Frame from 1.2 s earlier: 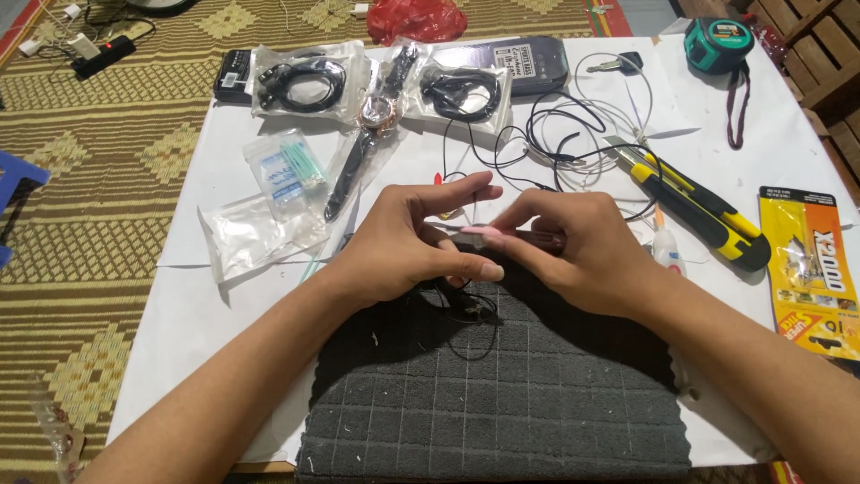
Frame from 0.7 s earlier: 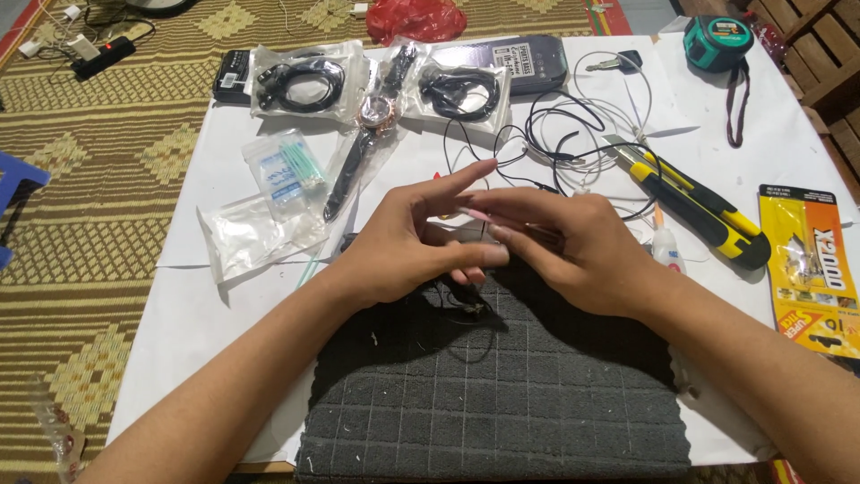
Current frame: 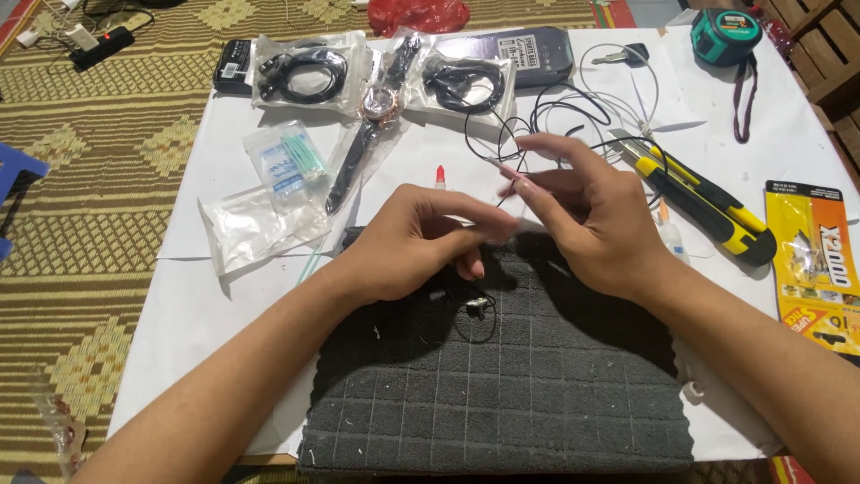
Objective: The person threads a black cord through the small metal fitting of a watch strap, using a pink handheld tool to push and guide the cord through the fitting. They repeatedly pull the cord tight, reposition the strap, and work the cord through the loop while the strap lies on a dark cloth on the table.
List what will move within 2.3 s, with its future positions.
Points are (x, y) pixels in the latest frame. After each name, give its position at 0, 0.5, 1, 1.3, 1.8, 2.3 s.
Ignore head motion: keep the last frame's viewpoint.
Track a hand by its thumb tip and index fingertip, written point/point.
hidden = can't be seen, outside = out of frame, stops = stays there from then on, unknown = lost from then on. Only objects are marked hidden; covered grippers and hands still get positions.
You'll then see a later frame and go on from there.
pink handheld tool: (519, 179) (504, 211) (484, 216) stops
thin black earphone cord: (499, 204) (472, 222) (470, 224) (468, 219) (467, 222) (468, 227)
left hand: (485, 244)/(512, 226) (484, 247)/(505, 192) (484, 253)/(501, 188) (481, 260)/(496, 188) (479, 262)/(493, 181) (483, 265)/(497, 177)
right hand: (526, 193)/(518, 142) (507, 225)/(510, 220) (502, 229)/(501, 220) (493, 239)/(504, 230) (493, 234)/(508, 230) (495, 234)/(492, 228)

